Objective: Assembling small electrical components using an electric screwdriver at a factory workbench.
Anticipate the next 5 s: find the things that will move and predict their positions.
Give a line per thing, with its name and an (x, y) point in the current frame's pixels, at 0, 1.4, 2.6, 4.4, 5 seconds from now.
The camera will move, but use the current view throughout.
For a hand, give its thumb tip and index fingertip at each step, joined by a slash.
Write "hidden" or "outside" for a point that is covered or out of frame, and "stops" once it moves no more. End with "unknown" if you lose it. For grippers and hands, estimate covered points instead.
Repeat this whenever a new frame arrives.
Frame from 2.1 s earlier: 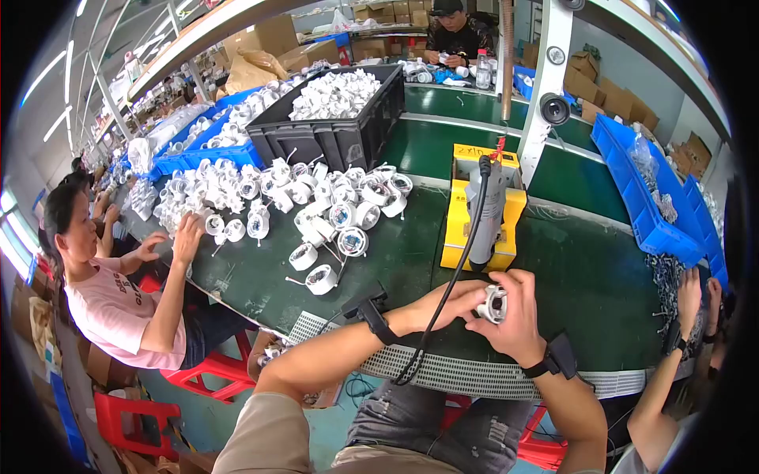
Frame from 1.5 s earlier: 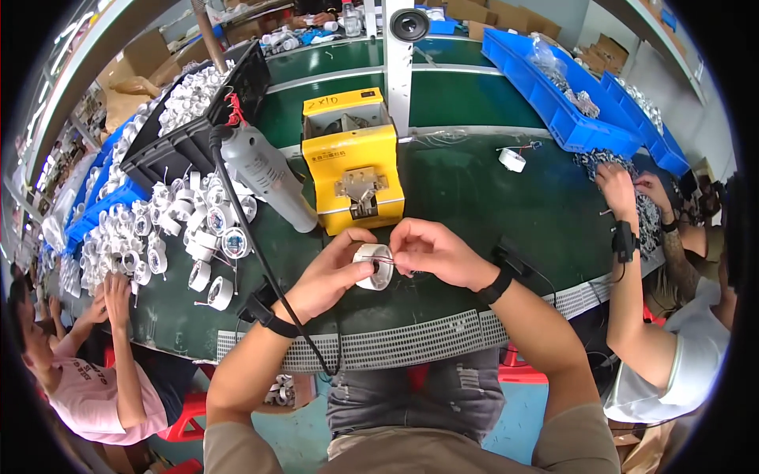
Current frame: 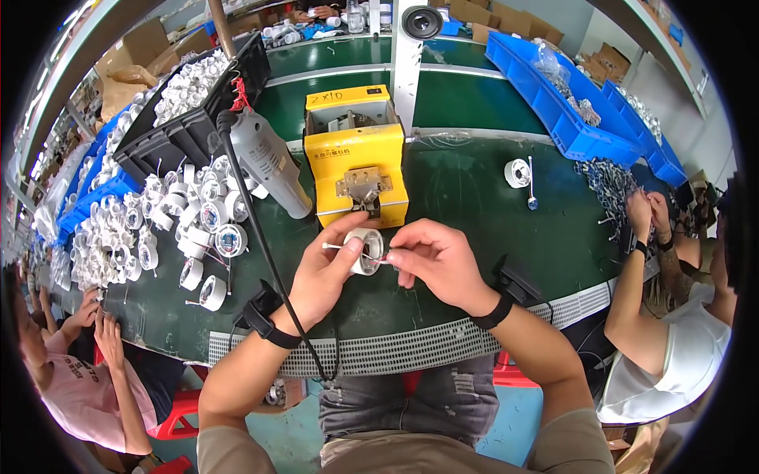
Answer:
grey electric screwdriver: (268, 161) (278, 159) (401, 156) (277, 172) (277, 172)
white round plastic housing: (364, 251) hidden (374, 251) hidden (253, 215)
white round plastic housing: (517, 173) (517, 173) (517, 173) (375, 275) (362, 256)
small blue circuit board with wire: (391, 260) hidden (374, 252) hidden hidden
small blue circuit board with wire: (533, 203) (533, 203) (533, 203) hidden (409, 269)
left hand: (351, 233)/(366, 219) (367, 258)/(382, 241) (367, 246)/(380, 231) (359, 281)/(376, 250) (351, 268)/(365, 228)
right hand: (395, 258)/(391, 248) (292, 217)/(307, 156) (387, 170)/(415, 134) (383, 298)/(381, 244) (396, 253)/(394, 247)

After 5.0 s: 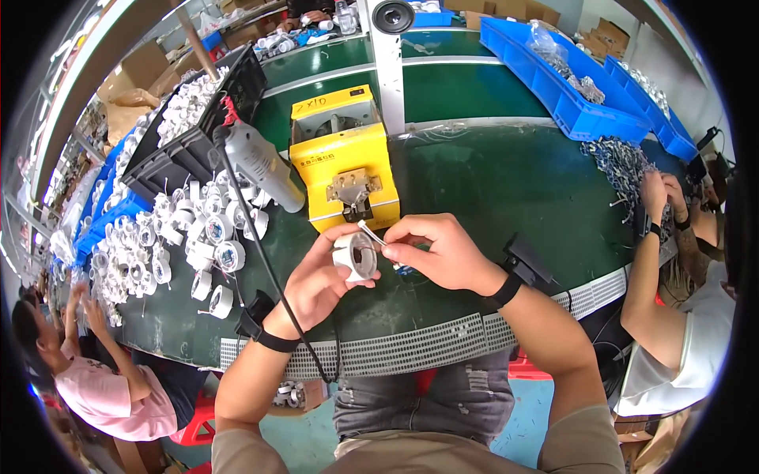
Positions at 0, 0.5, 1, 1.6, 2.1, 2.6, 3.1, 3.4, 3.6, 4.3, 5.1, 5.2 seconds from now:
grey electric screwdriver: (261, 166) (261, 166) (261, 166) (261, 166) (261, 166) (293, 153) (390, 95) (384, 98) (383, 99) (383, 133) (382, 178) (374, 174)
white round plastic housing: (355, 257) (364, 263) (356, 247) (359, 258) (367, 255) (374, 275) (373, 252) (373, 252) (372, 250) (367, 250) (369, 249) (360, 254)
small blue circuit board with wire: (403, 268) (384, 257) (386, 247) (365, 260) (364, 256) (366, 254) (368, 253) (370, 252) (369, 251) (363, 251) (363, 253) hidden
left hand: (345, 270)/(360, 229) (344, 252)/(371, 231) (336, 242)/(348, 211) (349, 257)/(366, 224) (373, 264)/(367, 220) (370, 255)/(382, 234) (373, 248)/(381, 228) (374, 247)/(382, 229) (373, 246)/(381, 228) (367, 243)/(380, 230) (367, 240)/(377, 226) (352, 250)/(363, 237)
right hand: (390, 252)/(388, 246) (384, 258)/(390, 257) (402, 253)/(390, 236) (376, 263)/(379, 250) (379, 252)/(371, 233) (294, 211)/(314, 147) (355, 127)/(383, 83) (352, 130)/(378, 87) (354, 134)/(377, 92) unknown

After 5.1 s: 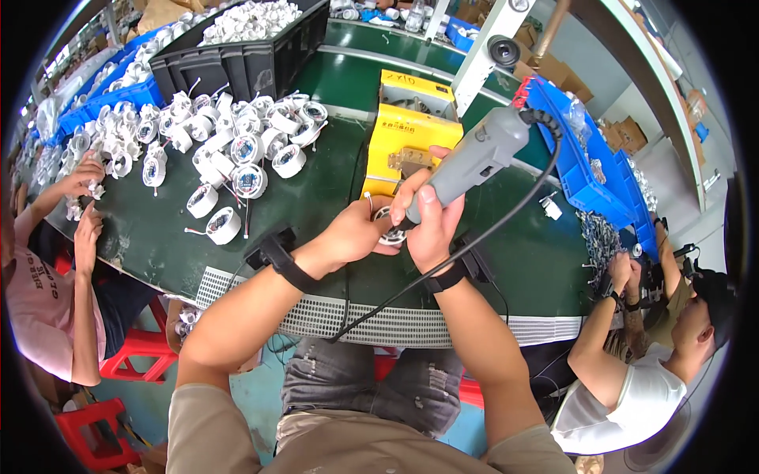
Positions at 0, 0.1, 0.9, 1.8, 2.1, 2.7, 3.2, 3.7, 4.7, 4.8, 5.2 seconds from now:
grey electric screwdriver: (466, 166) (462, 160) (353, 107) stops
white round plastic housing: (389, 225) (378, 226) (185, 190) stops
white round plastic housing: (551, 209) (551, 209) (485, 190) (387, 263) (386, 252) (395, 235) (395, 238) (384, 215) (399, 227) (402, 228) (391, 232)
small blue circuit board with wire: hidden hidden hidden (408, 266) (403, 268) (423, 260) (417, 260) (405, 231) (393, 235) (393, 234) (387, 237)
left hand: (390, 216)/(398, 207) (373, 220)/(383, 212) (394, 273)/(409, 241) (403, 251)/(399, 265) (397, 239)/(388, 247) (376, 198)/(404, 226) (375, 197)/(401, 222) (357, 185)/(383, 194) (391, 214)/(405, 199) (388, 208)/(402, 189) (395, 236)/(402, 210)
right hand: (424, 186)/(433, 150) (428, 190)/(429, 150) (481, 209)/(491, 207) (410, 257)/(404, 253) (403, 261)/(396, 253) (421, 240)/(413, 239) (398, 257)/(404, 257) (411, 241)/(414, 226) (396, 241)/(404, 222) (396, 242)/(405, 219) (403, 232)/(402, 213)

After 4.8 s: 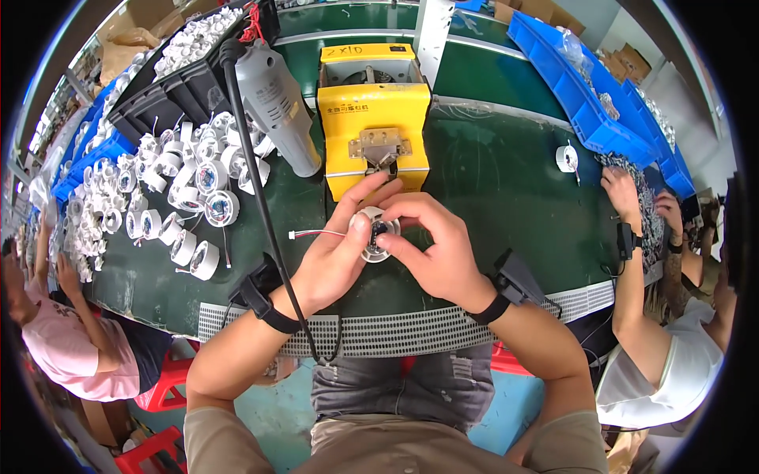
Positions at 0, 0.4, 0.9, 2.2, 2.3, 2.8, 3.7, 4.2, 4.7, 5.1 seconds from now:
grey electric screwdriver: (277, 109) (277, 109) (283, 87) (410, 110) (410, 112) (399, 116) (295, 112) stops
white round plastic housing: (567, 159) (567, 159) (567, 159) (567, 159) (567, 159) (567, 159) hidden hidden (406, 223) (425, 234)
left hand: (360, 208)/(382, 177) (384, 232)/(391, 198) (376, 220)/(392, 206) (372, 212)/(386, 202) (372, 212)/(387, 204) (374, 210)/(388, 201) (294, 218)/(288, 221) (360, 282)/(364, 276) (360, 230)/(372, 208) (371, 245)/(374, 194)
right hand: (384, 241)/(389, 214) (394, 226)/(389, 204) (292, 146)/(323, 79) (391, 137)/(397, 104) (391, 140)/(398, 106) (385, 143)/(389, 116) (534, 143)/(561, 136) (449, 159)/(465, 130) (368, 262)/(369, 207) (404, 217)/(395, 202)

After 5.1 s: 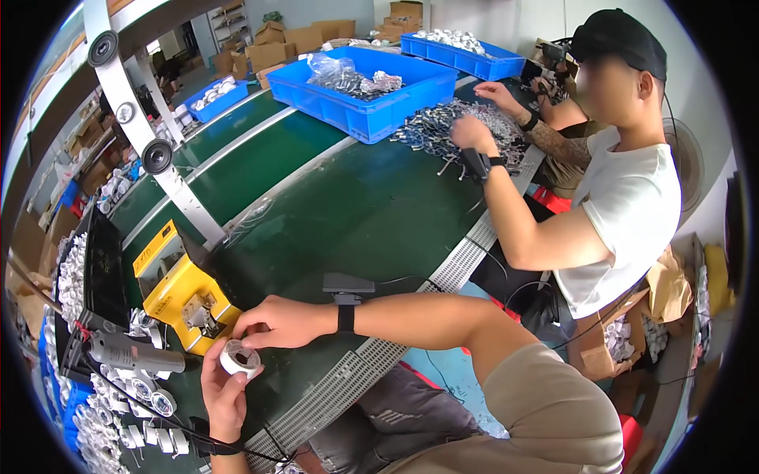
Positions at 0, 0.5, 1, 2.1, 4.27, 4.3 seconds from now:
white round plastic housing: (241, 358) (229, 361) (216, 355) (213, 346) (235, 364) (235, 365)
small blue circuit board with wire: hidden (241, 336) (263, 335) (258, 325) (258, 350) (259, 350)
left hand: (242, 374)/(225, 338) (247, 380)/(224, 337) (236, 358)/(236, 327) (220, 354)/(225, 330) (259, 351)/(248, 319) (258, 350)/(248, 319)
right hand: (247, 343)/(239, 334) (241, 330)/(245, 338) (262, 337)/(270, 335) (262, 336)/(245, 326) stops

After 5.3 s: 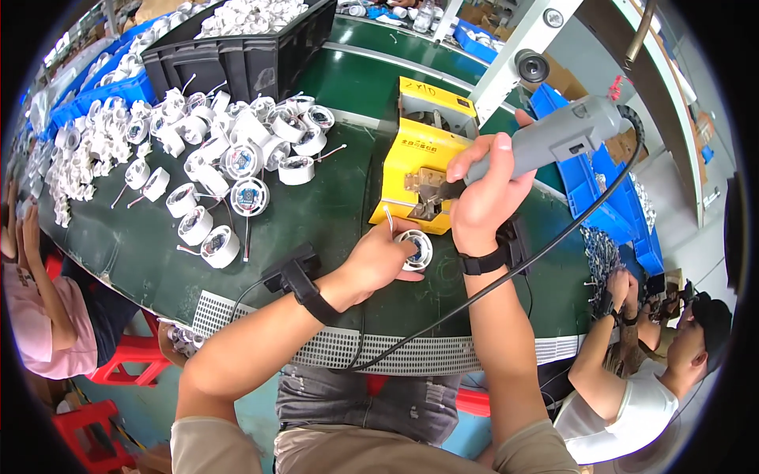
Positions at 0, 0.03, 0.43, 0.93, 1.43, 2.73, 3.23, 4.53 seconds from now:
grey electric screwdriver: (540, 142) (539, 141) (528, 134) (525, 169) (509, 183) (385, 153) stops
white round plastic housing: hidden hidden hidden hidden (566, 224) (499, 231) (448, 273) (429, 267)
small blue circuit board with wire: hidden hidden hidden hidden hidden (495, 262) hidden (444, 302)
left hand: (416, 244)/(419, 231) (416, 244)/(419, 231) (415, 242)/(418, 232) (412, 241)/(417, 233) (413, 240)/(417, 231) (358, 268)/(365, 271) (410, 299)/(423, 251) (406, 238)/(424, 241)
right hand: (499, 136)/(516, 109) (498, 136)/(512, 110) (487, 134)/(496, 114) (486, 171)/(493, 145) (465, 195)/(475, 165) (501, 223)/(483, 211) (418, 285)/(420, 250) (444, 289)/(440, 289)

